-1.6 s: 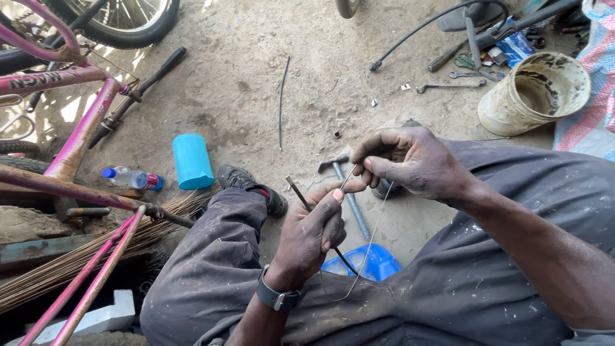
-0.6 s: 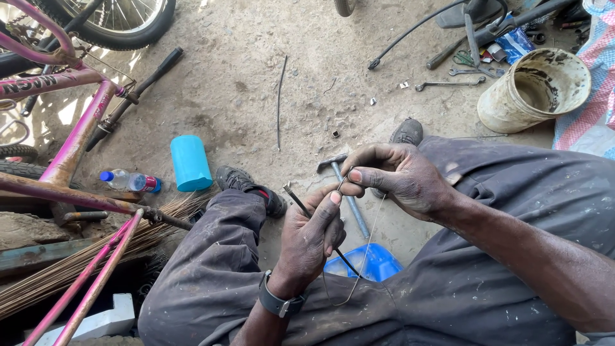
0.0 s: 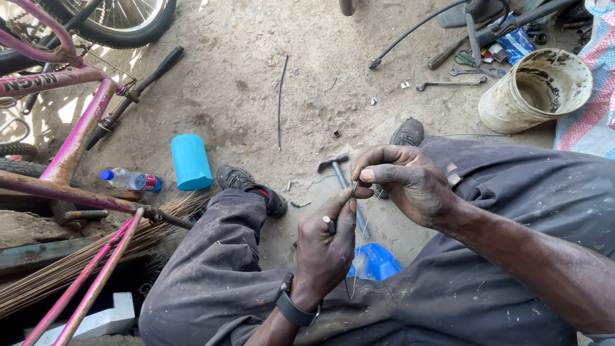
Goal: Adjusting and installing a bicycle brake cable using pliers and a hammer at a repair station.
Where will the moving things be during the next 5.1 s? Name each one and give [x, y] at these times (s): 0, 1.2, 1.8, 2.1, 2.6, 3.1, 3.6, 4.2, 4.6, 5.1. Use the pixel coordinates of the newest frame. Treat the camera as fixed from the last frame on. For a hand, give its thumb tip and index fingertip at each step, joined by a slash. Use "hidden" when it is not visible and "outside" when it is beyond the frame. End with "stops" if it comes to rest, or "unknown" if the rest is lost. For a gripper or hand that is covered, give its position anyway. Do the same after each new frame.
black brake cable housing: [331, 227] [294, 224] [294, 230] [278, 252] [270, 248] [272, 248] [275, 248] [274, 253] [281, 250] [285, 250]
thin steel inner brake wire: [363, 231] [349, 178] [370, 158] [383, 224] [353, 182] [355, 183] [355, 180] [355, 181] [360, 190] [363, 190]
left hand: [351, 204]/[367, 190] [344, 203]/[346, 180] [350, 205]/[339, 167] [329, 204]/[337, 168] [329, 201]/[333, 178] [331, 197]/[341, 179] [336, 197]/[346, 176] [338, 196]/[346, 180] [346, 200]/[352, 190] [352, 198]/[348, 199]
right hand: [365, 175]/[358, 176] [368, 156]/[351, 162] [383, 139]/[380, 137] [364, 160]/[354, 149] [350, 186]/[340, 181] [351, 181]/[346, 183] [355, 179]/[350, 183] [362, 181]/[358, 189] [366, 185]/[370, 191] [366, 189]/[374, 187]

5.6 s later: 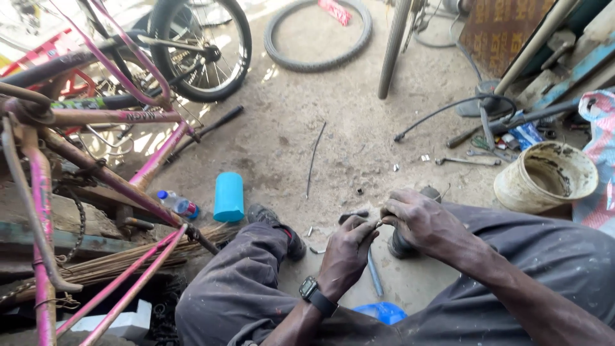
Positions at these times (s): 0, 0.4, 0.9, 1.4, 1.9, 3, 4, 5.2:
black brake cable housing: [322, 251] [317, 258] [301, 184] [307, 163] [302, 170] [299, 180] [301, 185] [300, 187]
thin steel inner brake wire: [382, 222] [378, 218] [389, 131] [384, 137] [396, 129] [387, 140] [386, 146] [382, 154]
left hand: [375, 233]/[379, 229] [382, 220]/[369, 226] [377, 142]/[386, 141] [382, 143]/[380, 137] [383, 144]/[375, 147] [374, 149]/[368, 148] [375, 155]/[370, 153] [376, 159]/[371, 157]
right hand: [386, 221]/[394, 223] [380, 221]/[379, 216] [390, 129]/[395, 129] [384, 130]/[387, 131] [402, 131]/[405, 130] [393, 142]/[391, 141] [390, 145]/[389, 141] [384, 150]/[385, 150]

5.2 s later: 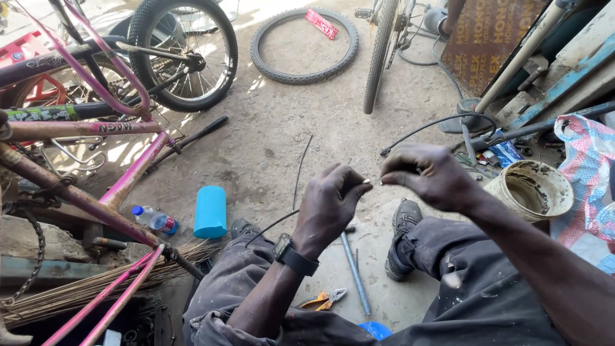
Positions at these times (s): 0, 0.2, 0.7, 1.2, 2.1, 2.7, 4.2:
thin steel inner brake wire: [379, 180] [377, 175] [375, 175] [372, 185] [373, 179] [381, 168] [383, 161]
left hand: [371, 185]/[366, 183] [367, 185]/[361, 184] [365, 185]/[360, 183] [367, 189]/[362, 191] [361, 188]/[369, 183] [359, 179]/[368, 175] [362, 169]/[373, 167]
right hand: [381, 176]/[381, 176] [382, 174]/[382, 172] [382, 173]/[382, 172] [375, 183]/[374, 184] [376, 181]/[378, 178] [383, 167]/[383, 167] [387, 157]/[387, 157]

